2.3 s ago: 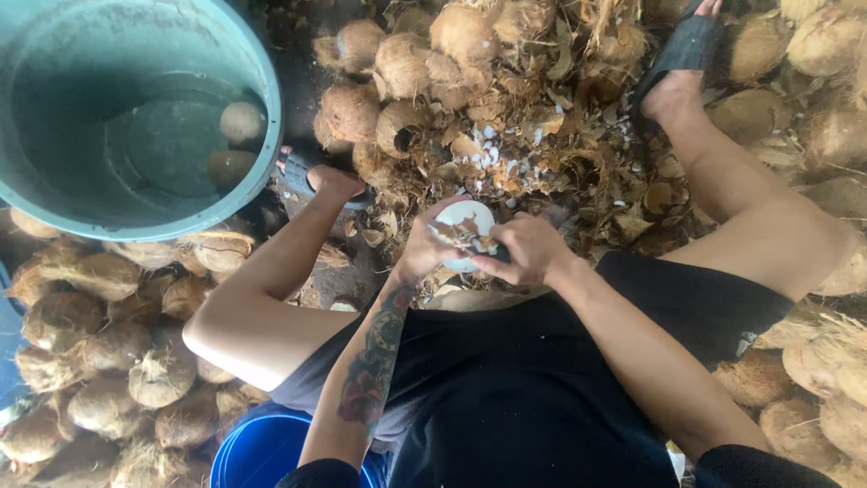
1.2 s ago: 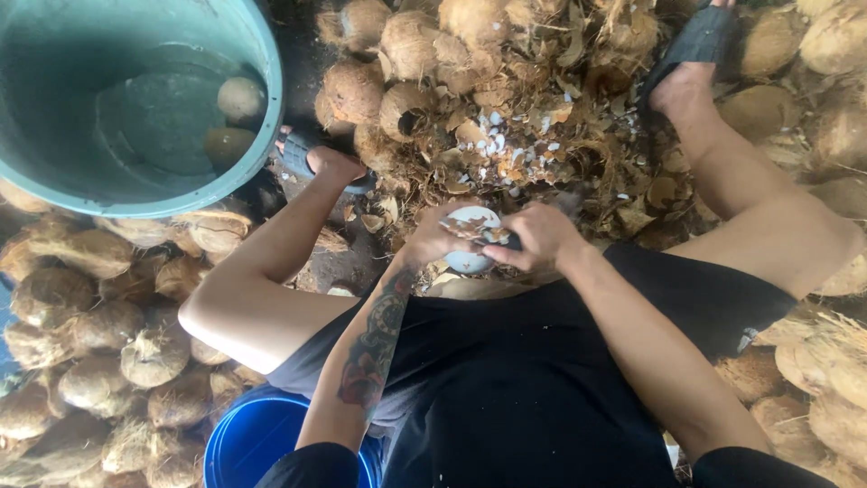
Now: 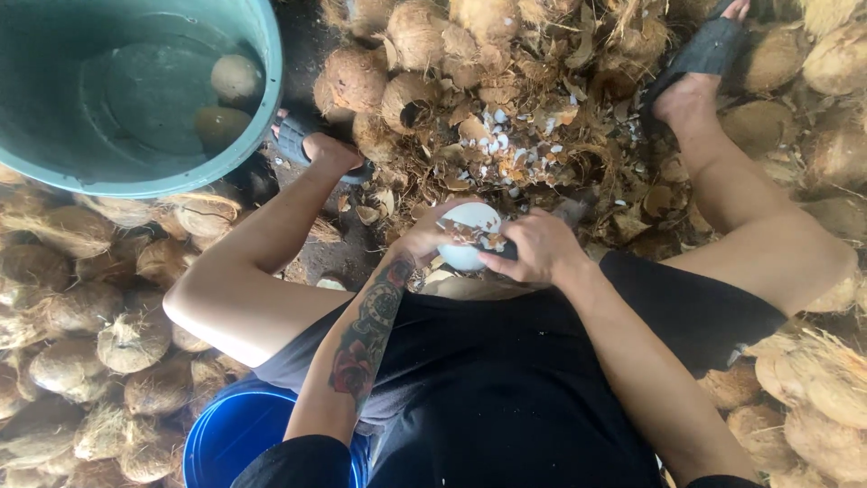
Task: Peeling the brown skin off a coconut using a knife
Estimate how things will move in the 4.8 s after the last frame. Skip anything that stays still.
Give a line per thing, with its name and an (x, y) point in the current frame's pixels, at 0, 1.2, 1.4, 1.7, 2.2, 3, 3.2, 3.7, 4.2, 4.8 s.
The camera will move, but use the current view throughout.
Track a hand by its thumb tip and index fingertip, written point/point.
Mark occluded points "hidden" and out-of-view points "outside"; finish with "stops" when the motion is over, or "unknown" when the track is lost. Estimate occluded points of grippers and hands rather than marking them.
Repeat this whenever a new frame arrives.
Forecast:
white peeled coconut: (469, 236) (459, 230) (455, 232) (460, 224) (460, 242) (459, 245) (465, 243) (458, 231) (466, 233) (452, 225)
small black-handled paring knife: (488, 241) (484, 233) (493, 223) (499, 220) (510, 203) (479, 249) (485, 243) (513, 199) (496, 223) (475, 231)
left hand: (470, 248)/(483, 205) (451, 238)/(476, 194) (445, 243)/(475, 199) (461, 242)/(479, 189) (454, 252)/(477, 208) (449, 241)/(477, 204) (459, 250)/(483, 206) (454, 251)/(477, 197) (470, 250)/(477, 198) (449, 220)/(467, 186)
right hand: (477, 259)/(507, 253) (470, 250)/(493, 258) (488, 242)/(503, 244) (492, 236)/(510, 247) (501, 225)/(524, 232) (471, 277)/(497, 254) (480, 270)/(505, 256) (516, 216)/(530, 243) (488, 247)/(511, 248) (462, 261)/(486, 251)

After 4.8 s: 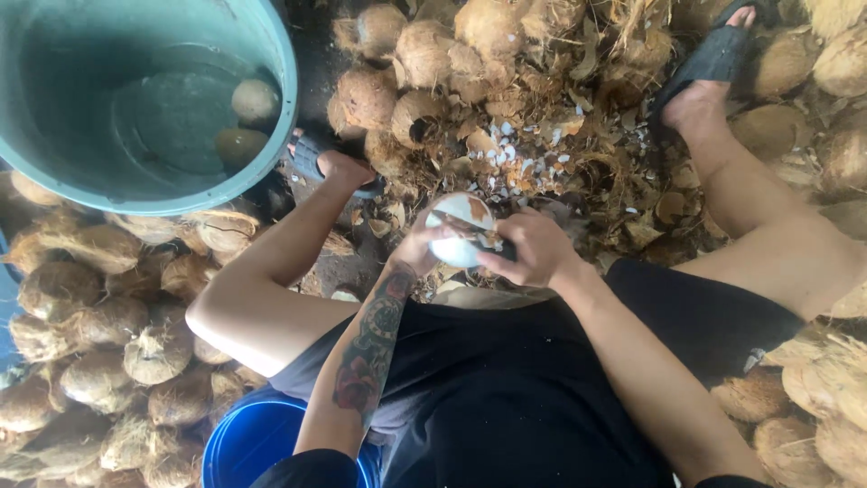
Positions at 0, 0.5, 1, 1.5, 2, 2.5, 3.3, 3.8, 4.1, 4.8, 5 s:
white peeled coconut: (461, 230) (467, 232) (464, 218) (469, 233) (459, 235) (470, 233) (477, 235) (484, 241) (476, 237) (478, 243) (471, 236)
small black-handled paring knife: (484, 236) (495, 232) (499, 209) (491, 228) (544, 178) (487, 226) (491, 223) (500, 233) (535, 199) (508, 222) (531, 200)
left hand: (458, 226)/(475, 192) (464, 241)/(483, 200) (458, 214)/(462, 183) (470, 235)/(475, 205) (408, 235)/(473, 183) (468, 226)/(471, 206) (484, 232)/(492, 199) (495, 251)/(502, 207) (473, 249)/(488, 200) (486, 248)/(489, 215) (452, 236)/(480, 198)
right hand: (471, 265)/(495, 255) (489, 258)/(512, 243) (491, 224)/(517, 245) (481, 247)/(510, 252) (548, 187)/(567, 230) (477, 246)/(505, 252) (484, 241)/(508, 252) (492, 256)/(519, 251) (530, 211)/(556, 239) (503, 236)/(522, 253) (534, 213)/(551, 236)

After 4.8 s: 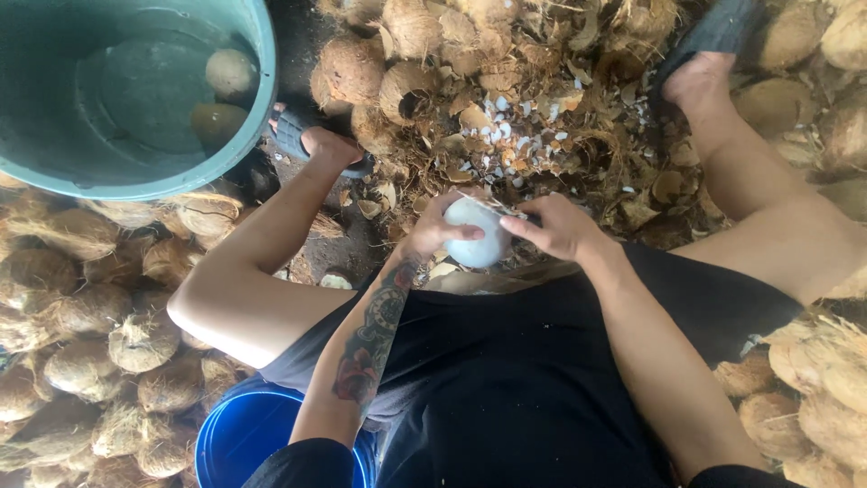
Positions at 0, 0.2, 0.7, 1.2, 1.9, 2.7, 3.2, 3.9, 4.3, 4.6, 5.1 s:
white peeled coconut: (474, 232) (467, 227) (467, 227) (460, 237) (464, 236) (465, 230) (448, 210) (461, 213) (462, 211) (459, 213) (459, 203)
small black-handled paring knife: (505, 211) (529, 188) (485, 218) (502, 193) (485, 232) (494, 222) (515, 192) (496, 203) (494, 208) (501, 201) (489, 215)
left hand: (482, 238)/(485, 203) (448, 228)/(477, 186) (478, 236)/(484, 192) (457, 235)/(475, 198) (465, 232)/(483, 206) (477, 233)/(484, 199) (370, 180)/(441, 164) (452, 174)/(468, 181) (450, 175)/(464, 178) (451, 175)/(466, 175) (441, 170)/(466, 173)
right hand: (500, 226)/(519, 243) (532, 201)/(549, 224) (479, 239)/(507, 244) (509, 206)/(522, 232) (483, 258)/(508, 246) (484, 240)/(501, 246) (510, 207)/(532, 226) (488, 222)/(521, 226) (486, 227)/(517, 234) (492, 214)/(522, 233) (482, 236)/(512, 243)

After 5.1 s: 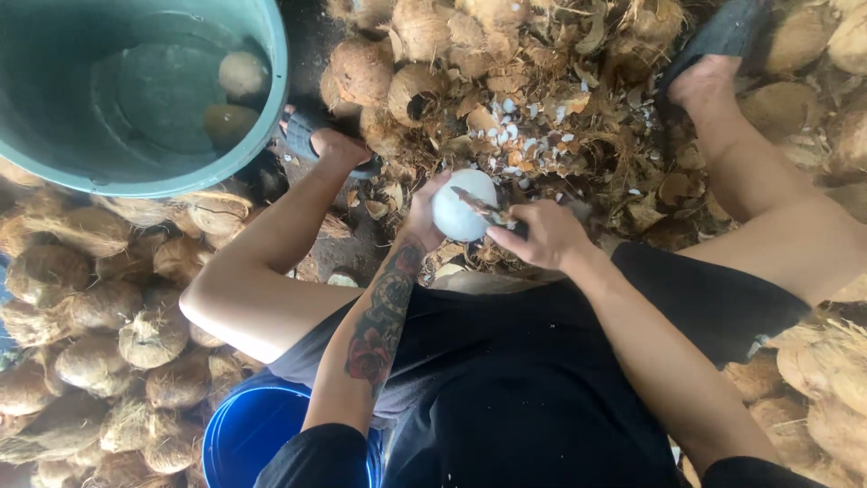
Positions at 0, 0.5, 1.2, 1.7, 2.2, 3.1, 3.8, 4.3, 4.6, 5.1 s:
white peeled coconut: (465, 205) (457, 215) (452, 181) (453, 181) (446, 181) (433, 184) (444, 185) (450, 187) (459, 190) (457, 190)
small black-handled paring knife: (494, 216) (501, 206) (498, 187) (511, 185) (488, 199) (513, 165) (488, 194) (465, 208) (478, 207) (480, 189)
left hand: (447, 171)/(472, 175) (425, 190)/(465, 161) (416, 166)/(451, 154) (420, 163)/(450, 154) (417, 168)/(445, 158) (390, 162)/(442, 154) (404, 167)/(437, 157) (418, 161)/(451, 156) (429, 162)/(461, 159) (429, 165)/(465, 164)
right hand: (487, 236)/(516, 244) (484, 221)/(508, 243) (484, 221)/(493, 207) (494, 196)/(513, 227) (464, 211)/(490, 228) (503, 180)/(503, 197) (473, 206)/(495, 226) (461, 230)/(459, 219) (473, 239)/(471, 224) (471, 202)/(493, 220)

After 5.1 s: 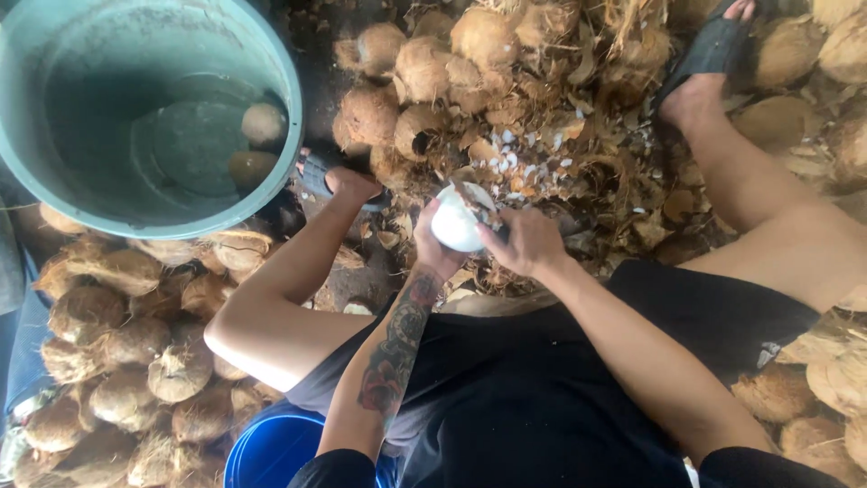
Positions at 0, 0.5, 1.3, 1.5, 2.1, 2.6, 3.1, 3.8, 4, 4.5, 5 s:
white peeled coconut: (462, 217) (483, 237) (488, 278) (485, 278) (467, 221) (472, 226) (471, 215) (472, 230) (474, 235) (483, 242) (471, 235)
small black-handled paring knife: (484, 214) (502, 196) hidden hidden hidden hidden hidden hidden hidden hidden hidden
large dark-bladed knife: hidden hidden (579, 237) (574, 231) (514, 210) (495, 238) (538, 191) (525, 211) (509, 235) (536, 188) (533, 175)
left hand: (434, 194)/(469, 191) (463, 223)/(490, 210) (501, 277)/(520, 223) (500, 282)/(515, 223) (443, 199)/(473, 191) (451, 206)/(475, 205) (435, 201)/(473, 189) (455, 203)/(476, 188) (466, 211)/(483, 194) (463, 211)/(487, 211) (449, 206)/(472, 206)
right hand: (475, 227)/(499, 243) (502, 207)/(513, 250) (535, 239)/(537, 233) (536, 240)/(542, 239) (500, 237)/(511, 237) (507, 249)/(511, 244) (523, 212)/(527, 224) (519, 237)/(527, 234) (507, 254)/(516, 250) (528, 222)/(533, 220) (521, 202)/(550, 176)

